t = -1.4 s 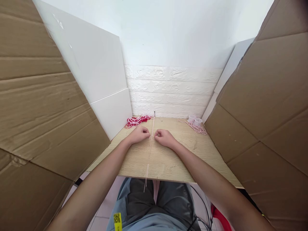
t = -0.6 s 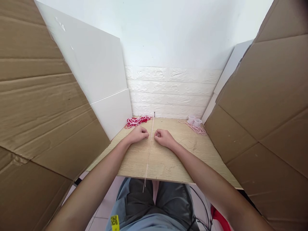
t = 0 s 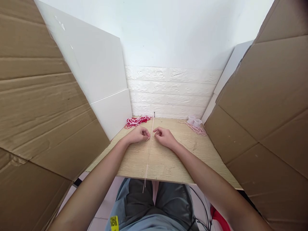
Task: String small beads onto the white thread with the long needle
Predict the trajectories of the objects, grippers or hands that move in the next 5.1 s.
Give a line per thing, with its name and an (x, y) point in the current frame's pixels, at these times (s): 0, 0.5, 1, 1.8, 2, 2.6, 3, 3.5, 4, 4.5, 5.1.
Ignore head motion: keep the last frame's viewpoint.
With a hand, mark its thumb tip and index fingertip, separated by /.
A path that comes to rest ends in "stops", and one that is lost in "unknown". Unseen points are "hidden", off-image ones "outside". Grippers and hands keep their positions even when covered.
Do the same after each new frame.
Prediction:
thin white thread: (152, 136) (152, 136) (152, 135) (155, 127) (158, 126) (161, 136) (162, 138) (162, 137) (158, 135) (151, 138) (151, 138)
left hand: (150, 138)/(150, 138) (152, 139)/(150, 136) (156, 137)/(154, 131) (151, 126)/(144, 131) (150, 126)/(143, 132) (147, 133)/(139, 135) stops
right hand: (157, 136)/(153, 133) (154, 135)/(151, 130) (151, 140)/(148, 127) (162, 122)/(159, 121) (167, 120)/(164, 120) (177, 138)/(176, 138) (183, 146)/(181, 143) (185, 143)/(183, 140) (183, 127)/(183, 126) (157, 147)/(151, 137) (163, 151)/(151, 139)

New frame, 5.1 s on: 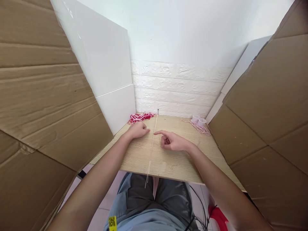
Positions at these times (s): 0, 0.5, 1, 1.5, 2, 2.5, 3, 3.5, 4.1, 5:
left hand: (149, 130)/(142, 132) (150, 130)/(146, 132) (152, 138)/(152, 137) (153, 142)/(152, 142) (149, 130)/(147, 131) (147, 129)/(146, 127) (154, 140)/(151, 140) (142, 125)/(141, 125) (153, 141)/(152, 139) (144, 127)/(143, 126)
right hand: (166, 148)/(154, 136) (167, 148)/(155, 135) (162, 146)/(152, 135) (158, 144)/(151, 137) stops

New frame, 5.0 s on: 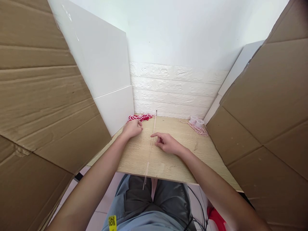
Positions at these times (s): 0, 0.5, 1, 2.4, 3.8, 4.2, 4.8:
left hand: (143, 129)/(142, 127) (153, 136)/(152, 135) (148, 131)/(147, 132) (143, 129)/(136, 132) (148, 141)/(148, 139) stops
right hand: (157, 144)/(151, 138) (157, 144)/(150, 138) (158, 142)/(152, 137) (161, 137)/(159, 135) (162, 142)/(161, 141) (159, 141)/(159, 141) (156, 141)/(156, 141)

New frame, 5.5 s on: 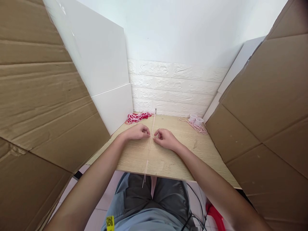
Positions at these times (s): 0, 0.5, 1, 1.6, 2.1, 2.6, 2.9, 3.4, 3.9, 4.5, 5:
left hand: (149, 137)/(149, 137) (149, 136)/(149, 139) (146, 136)/(147, 138) (146, 136)/(144, 137) (146, 135)/(145, 137) (145, 135)/(143, 136) (145, 133)/(144, 136) (144, 133)/(142, 135) (145, 131)/(142, 135) (155, 136)/(152, 131) (158, 135)/(156, 134)
right hand: (155, 139)/(156, 138) (153, 138)/(154, 137) (155, 139)/(156, 140) (154, 139)/(156, 142) (156, 137)/(158, 140) (157, 137)/(159, 140) (158, 136)/(160, 139) (159, 135)/(160, 138) (160, 133)/(159, 131) (156, 134)/(154, 128) (151, 139)/(151, 129)

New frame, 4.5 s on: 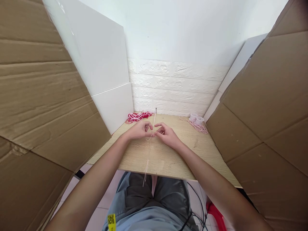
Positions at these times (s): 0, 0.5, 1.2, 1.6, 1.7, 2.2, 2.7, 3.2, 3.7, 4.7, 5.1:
thin white thread: (152, 135) (153, 135) (160, 124) (162, 130) (164, 135) (169, 139) (167, 135) (166, 137) (164, 130) (157, 130) (157, 130)
left hand: (155, 136)/(152, 131) (158, 134)/(156, 133) (152, 123)/(144, 129) (148, 126)/(139, 130) (147, 129)/(138, 131) (147, 128)/(139, 131) (158, 134)/(158, 135) (162, 140)/(166, 136) (155, 129)/(159, 129) (149, 123)/(151, 118) (149, 124)/(152, 119)
right hand: (156, 133)/(155, 127) (152, 138)/(151, 129) (171, 121)/(169, 119) (171, 135)/(170, 133) (170, 140)/(169, 138) (173, 137)/(174, 137) (169, 127)/(169, 125) (168, 124)/(169, 121) (172, 122)/(174, 119) (161, 130)/(160, 131) (161, 133)/(161, 135)

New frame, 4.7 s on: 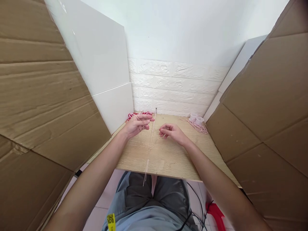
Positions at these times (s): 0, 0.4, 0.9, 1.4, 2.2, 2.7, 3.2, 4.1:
thin white thread: (156, 130) (157, 130) (158, 133) (160, 135) (153, 138) (154, 137) (153, 138) (152, 135)
left hand: (149, 123)/(151, 118) (149, 124)/(152, 119) (153, 135)/(161, 128) (156, 142)/(160, 141) (149, 137)/(149, 136) (153, 140)/(151, 139) (153, 139)/(150, 140) (148, 130)/(147, 129)
right hand: (161, 130)/(160, 131) (161, 133)/(161, 135) (164, 133)/(161, 120) (165, 130)/(161, 127) (159, 142)/(158, 140) (156, 137)/(158, 138) stops

